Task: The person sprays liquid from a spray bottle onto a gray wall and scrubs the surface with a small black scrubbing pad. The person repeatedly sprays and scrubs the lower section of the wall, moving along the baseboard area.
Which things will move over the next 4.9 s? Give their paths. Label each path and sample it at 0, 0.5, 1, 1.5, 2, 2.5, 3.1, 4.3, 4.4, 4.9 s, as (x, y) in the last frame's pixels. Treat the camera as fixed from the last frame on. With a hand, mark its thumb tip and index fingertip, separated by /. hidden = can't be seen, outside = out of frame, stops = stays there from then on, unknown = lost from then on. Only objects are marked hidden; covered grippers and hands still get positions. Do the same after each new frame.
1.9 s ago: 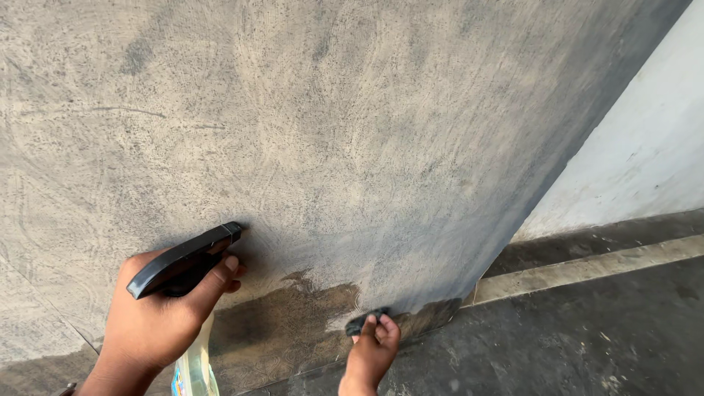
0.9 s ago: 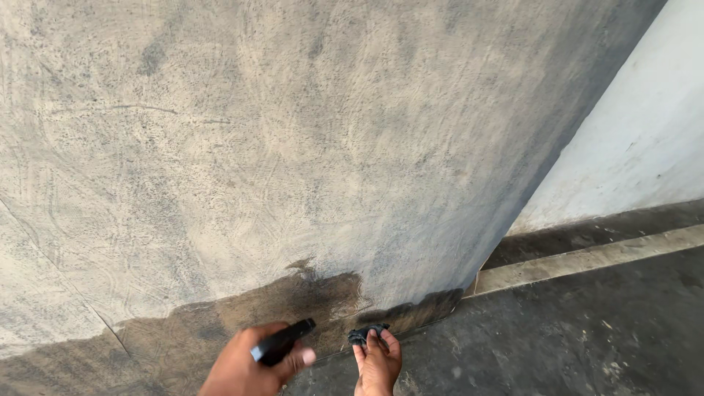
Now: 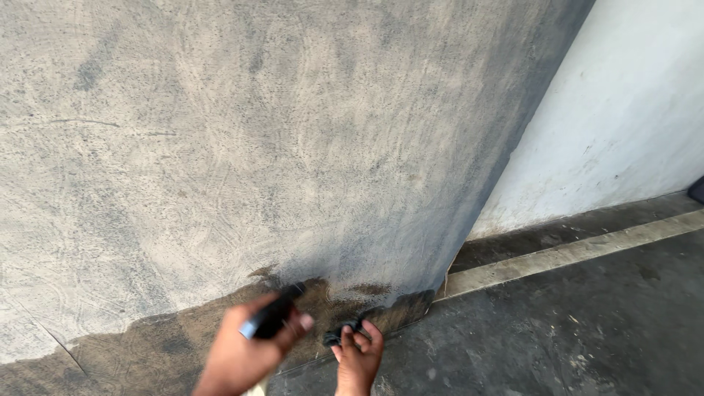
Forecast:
clear spray bottle with black trigger head: (269, 319) (188, 273) (188, 273) (182, 272) (183, 274) (186, 273) (187, 274) (277, 340) (281, 345) (343, 345)
small black scrubbing pad: (344, 333) (352, 290) (338, 304) (324, 317) (326, 315) (332, 302) (357, 295) (342, 359) (339, 362) (353, 354)
left hand: (315, 320)/(295, 327) (232, 258)/(224, 265) (230, 258)/(226, 259) (225, 258)/(223, 265) (223, 262)/(224, 265) (222, 263)/(224, 267) (227, 261)/(224, 267) (317, 333)/(301, 343) (324, 340)/(303, 351) (387, 351)/(358, 356)
right hand: (346, 329)/(362, 324) (356, 287)/(362, 285) (342, 301)/(345, 298) (326, 317)/(336, 313) (328, 316)/(334, 312) (333, 305)/(341, 300) (360, 293)/(367, 290) (340, 357)/(348, 348) (340, 357)/(348, 349) (359, 345)/(367, 336)

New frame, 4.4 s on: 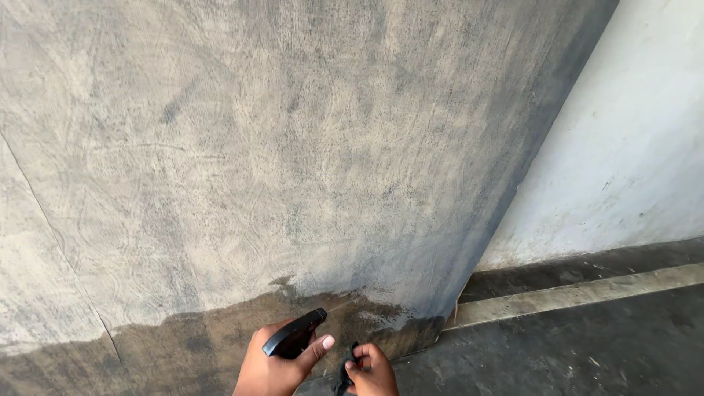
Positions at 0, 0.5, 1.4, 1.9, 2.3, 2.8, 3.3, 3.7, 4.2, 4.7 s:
clear spray bottle with black trigger head: (295, 339) (349, 345) (353, 317) (345, 313) (278, 265) (283, 264) stops
small black scrubbing pad: (347, 370) (361, 364) (384, 355) (395, 350) (389, 328) (381, 321) (384, 319) (372, 323) (370, 321) (382, 307)
left hand: (332, 338)/(314, 348) (388, 353)/(362, 357) (377, 331)/(370, 318) (380, 319)/(361, 321) (301, 271)/(306, 257) (302, 267)/(308, 267) stops
right hand: (348, 365)/(356, 358) (367, 355)/(375, 347) (384, 344)/(396, 340) (394, 346)/(404, 340) (391, 328)/(405, 325) (384, 322)/(394, 316) (384, 324)/(392, 317) (375, 324)/(381, 318) (372, 321)/(379, 316) (380, 309)/(385, 304)

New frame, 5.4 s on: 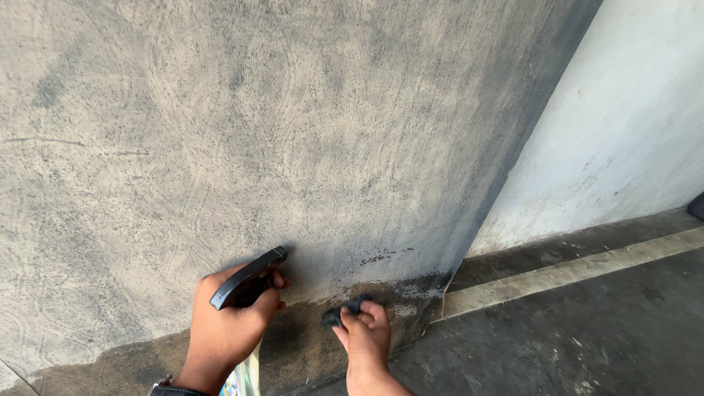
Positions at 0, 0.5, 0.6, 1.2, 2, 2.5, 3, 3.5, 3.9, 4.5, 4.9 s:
clear spray bottle with black trigger head: (248, 286) (249, 287) (250, 286) (247, 286) (254, 280) (249, 281) (247, 285) (233, 290) (230, 293) (229, 290) (231, 287)
small black scrubbing pad: (344, 311) (333, 311) (353, 296) (351, 296) (366, 302) (377, 288) (391, 296) (413, 290) (422, 300) (416, 296) (403, 310)
left hand: (271, 287)/(281, 284) (270, 291)/(281, 285) (269, 291)/(282, 282) (270, 289)/(281, 285) (271, 286)/(278, 278) (267, 281)/(272, 276) (271, 286)/(279, 280) (261, 292)/(265, 280) (258, 297)/(261, 283) (259, 293)/(262, 282) (262, 290)/(264, 280)
right hand: (347, 311)/(354, 306) (340, 310)/(348, 305) (352, 301)/(358, 297) (354, 299)/(361, 295) (372, 300)/(377, 293) (386, 283)/(395, 279) (397, 290)/(404, 289) (418, 288)/(423, 285) (429, 295)/(433, 294) (419, 298)/(424, 296) (408, 310)/(413, 305)

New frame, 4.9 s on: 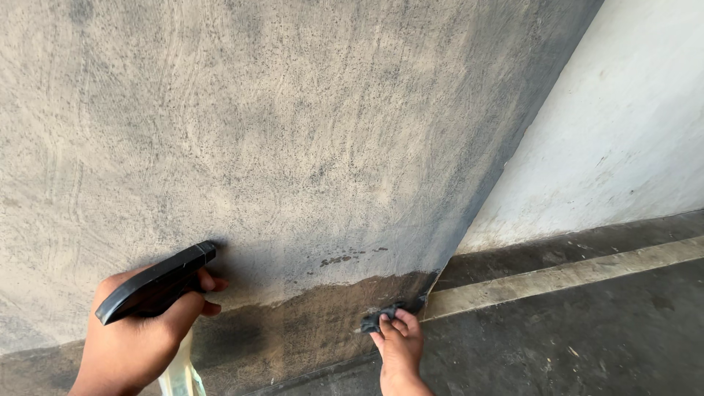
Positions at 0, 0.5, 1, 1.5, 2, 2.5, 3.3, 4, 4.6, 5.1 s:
small black scrubbing pad: (382, 318) (402, 311) (393, 311) (378, 321) (372, 324) (368, 324) (374, 323) (388, 300) (399, 303) (406, 304)
right hand: (387, 318)/(394, 313) (405, 311)/(411, 308) (398, 310)/(404, 307) (382, 317)/(390, 313) (374, 323)/(381, 319) (368, 329)/(374, 323) (376, 318)/(382, 315) (388, 305)/(394, 300) (400, 303)/(405, 299) (406, 305)/(407, 297)

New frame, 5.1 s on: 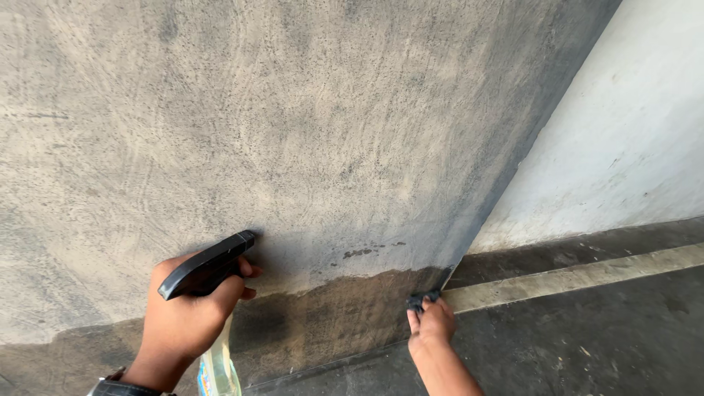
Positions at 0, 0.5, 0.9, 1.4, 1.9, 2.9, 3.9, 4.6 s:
clear spray bottle with black trigger head: (208, 274) (208, 275) (192, 283) (321, 287) (396, 326) (377, 272) (273, 227) (272, 230)
small black scrubbing pad: (422, 299) (435, 302) (433, 281) (447, 304) (472, 310) (466, 293) (454, 260) (456, 278)
left hand: (232, 280)/(247, 272) (236, 280)/(247, 278) (233, 295)/(243, 286) (364, 296)/(360, 287) (442, 341)/(404, 345) (411, 285)/(410, 261) (302, 240)/(314, 226) (304, 240)/(314, 228)
right hand: (423, 300)/(424, 292) (443, 296)/(449, 294) (432, 279)/(443, 277) (453, 299)/(459, 289) (479, 307)/(484, 301) (467, 290)/(478, 282) (452, 267)/(459, 257) (457, 271)/(462, 264)

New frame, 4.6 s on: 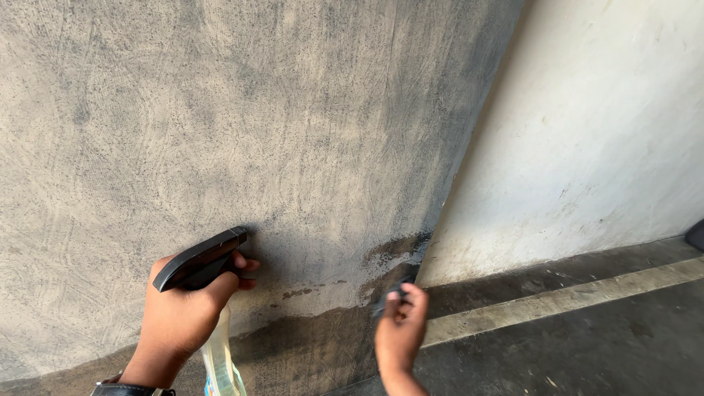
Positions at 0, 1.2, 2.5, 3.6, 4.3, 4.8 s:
small black scrubbing pad: (392, 299) (412, 254) (361, 292) (383, 262) (348, 269) (347, 258)
right hand: (391, 293)/(397, 286) (411, 255)/(417, 247) (356, 294)/(363, 289) (380, 265)/(386, 258) (346, 270)/(352, 264) (348, 261)/(355, 255)

